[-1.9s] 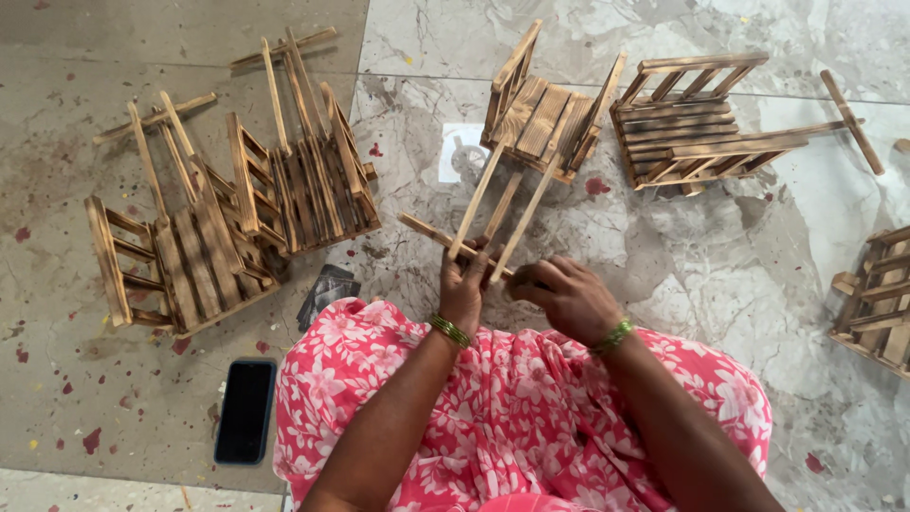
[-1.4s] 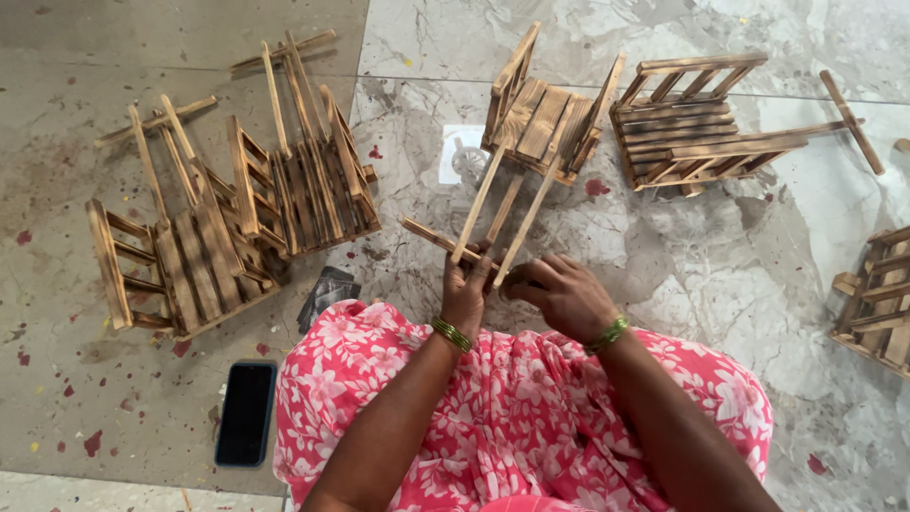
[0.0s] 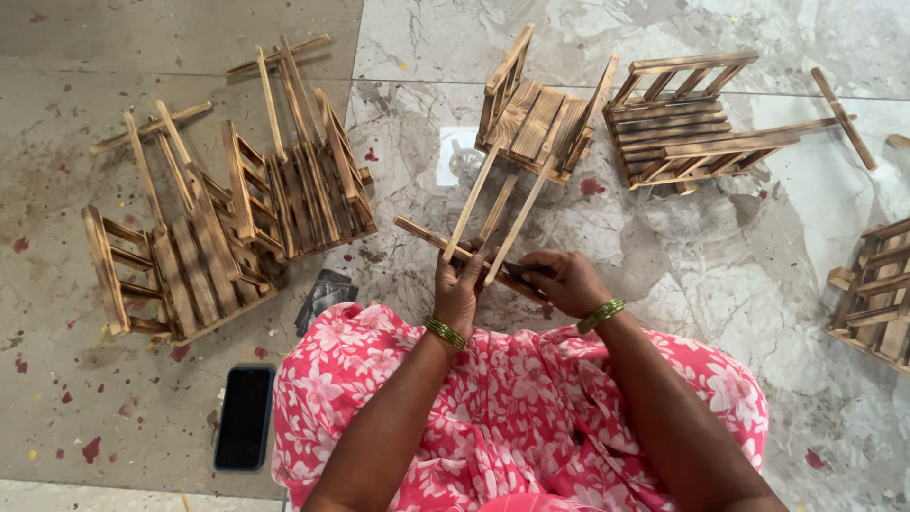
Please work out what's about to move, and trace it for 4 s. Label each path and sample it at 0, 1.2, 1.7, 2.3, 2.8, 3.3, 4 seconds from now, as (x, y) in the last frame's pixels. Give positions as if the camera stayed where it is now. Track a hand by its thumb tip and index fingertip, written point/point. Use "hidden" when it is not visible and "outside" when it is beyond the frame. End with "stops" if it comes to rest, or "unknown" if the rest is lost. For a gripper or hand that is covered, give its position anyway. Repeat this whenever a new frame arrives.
small dark sandpaper piece: (518, 269) (541, 283) (538, 279) (527, 264) (531, 264) (541, 274) (584, 254)
right hand: (528, 276)/(521, 265) (544, 294)/(529, 298) (541, 292)/(527, 292) (533, 280)/(516, 280) (537, 286)/(517, 279) (553, 278)/(524, 288) (590, 263)/(583, 255)

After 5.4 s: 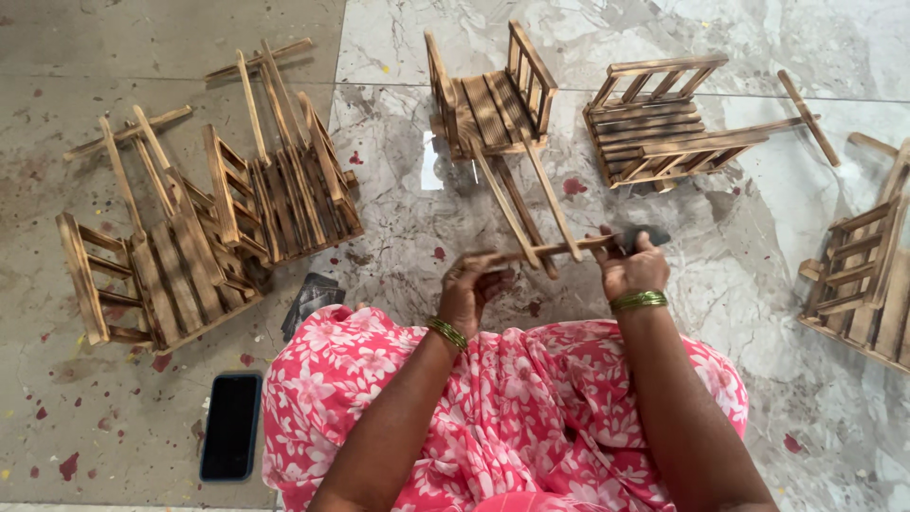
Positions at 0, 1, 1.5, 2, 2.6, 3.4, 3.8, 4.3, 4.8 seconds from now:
small dark sandpaper piece: (647, 236) (595, 246) (568, 251) (544, 251) (574, 276) (558, 285) (551, 288) (572, 287) (592, 276)
left hand: (483, 258)/(492, 253) (497, 246)/(532, 258) (535, 234)/(538, 232) (519, 251)/(519, 258) (541, 285)/(547, 278) stops
right hand: (647, 226)/(629, 220) (549, 255)/(547, 251) (572, 256)/(573, 244) (541, 257)/(536, 256) (573, 279)/(573, 271) (562, 294)/(560, 286) (559, 297)/(556, 287) (575, 291)/(571, 282) (591, 282)/(591, 273)

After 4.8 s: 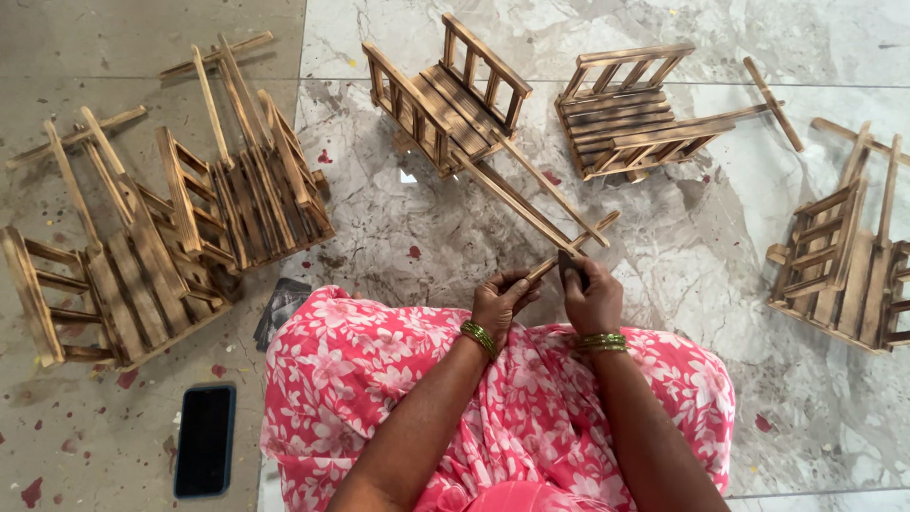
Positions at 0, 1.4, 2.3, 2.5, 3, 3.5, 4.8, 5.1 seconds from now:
small dark sandpaper piece: (569, 266) (544, 274) (513, 297) (539, 277) (517, 294) (530, 284) (544, 274) (544, 272)
left hand: (526, 280)/(527, 271) (538, 298)/(531, 283) (523, 289)/(500, 269) (531, 299)/(501, 271) (530, 298)/(507, 262) (528, 303)/(503, 258) (530, 295)/(503, 253) (528, 295)/(505, 254)
right hand: (568, 272)/(568, 262) (542, 275)/(542, 269) (519, 290)/(514, 285) (531, 286)/(535, 276) (524, 288)/(519, 281) (530, 279)/(523, 268) (537, 271)/(536, 263) (536, 263)/(537, 256)

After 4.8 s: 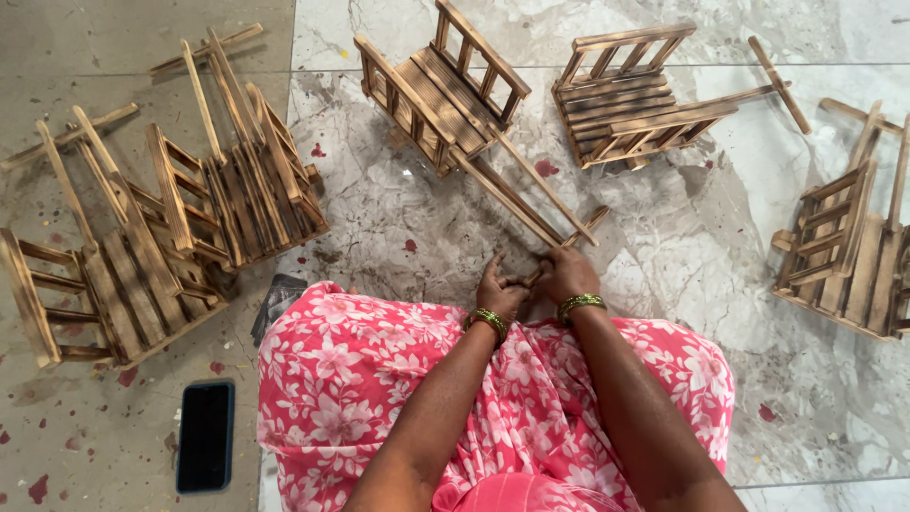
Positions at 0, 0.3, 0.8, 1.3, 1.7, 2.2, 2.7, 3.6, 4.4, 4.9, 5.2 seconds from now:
miniature wooden bullock cart: (464, 124) (464, 123) (463, 124) (463, 123) (464, 122) (463, 122) (462, 124) (465, 122) (465, 123) (454, 116) (447, 113)
small dark sandpaper piece: (545, 265) (545, 262) (538, 269) (517, 274) (523, 271) (548, 261) (531, 274) (545, 263) (556, 252) (554, 244) (528, 247)
left hand: (531, 286)/(504, 244) (529, 286)/(505, 245) (532, 283)/(506, 244) (530, 281)/(507, 239) (532, 285)/(509, 245) (532, 286)/(509, 245) (532, 286)/(510, 245) (541, 286)/(516, 247) (540, 285)/(531, 263) (509, 265)/(502, 253) (480, 250)/(473, 235)
right hand: (537, 262)/(537, 253) (537, 254)/(538, 246) (536, 269)/(530, 260) (528, 272)/(522, 264) (529, 262)/(521, 254) (544, 259)/(541, 253) (534, 270)/(529, 264) (545, 258)/(540, 248) (555, 248)/(546, 241) (552, 241)/(547, 234) (525, 249)/(519, 238)

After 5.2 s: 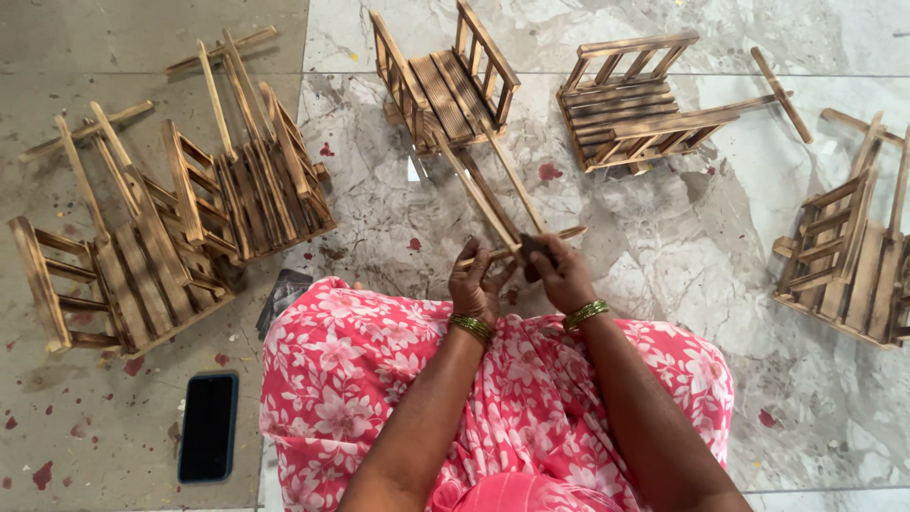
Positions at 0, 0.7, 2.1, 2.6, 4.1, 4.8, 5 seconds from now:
small dark sandpaper piece: (532, 252) (493, 253) (495, 251) (484, 245) (529, 279) (527, 263) (525, 284)
left hand: (484, 253)/(478, 239) (465, 257)/(469, 249) (485, 254)/(494, 247) (481, 257)/(492, 251) (477, 266)/(501, 266) stops
right hand: (529, 253)/(523, 242) (486, 260)/(479, 246) (500, 253)/(493, 245) (493, 256)/(486, 247) (548, 286)/(532, 281) (544, 272)/(528, 269) (552, 291)/(534, 283)

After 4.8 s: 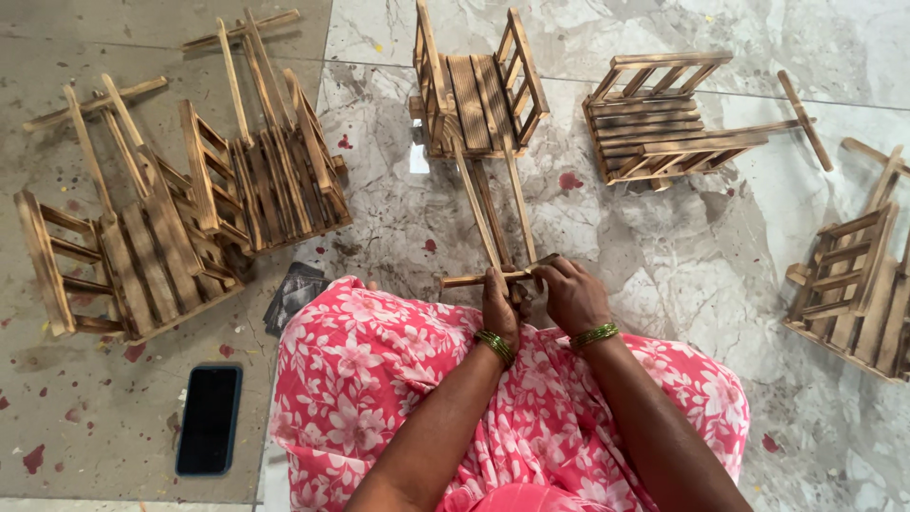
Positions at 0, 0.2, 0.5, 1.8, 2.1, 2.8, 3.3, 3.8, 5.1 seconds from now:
small dark sandpaper piece: (536, 269) (532, 290) (535, 271) (534, 271) (520, 202) (512, 283) (521, 283) (513, 286) (592, 253)
left hand: (487, 267)/(513, 271) (487, 270)/(512, 273) (486, 271)/(512, 273) (487, 278)/(513, 277) (488, 283)/(516, 293) (500, 272)/(521, 283) (554, 300)/(552, 283) (547, 297)/(545, 277) (515, 267)/(517, 261)
right hand: (553, 279)/(537, 275) (560, 298)/(541, 290) (552, 284)/(536, 277) (535, 272)/(528, 266) (534, 199)/(514, 200) (527, 293)/(520, 283) (538, 291)/(527, 284) (532, 298)/(521, 289) (593, 259)/(592, 248)

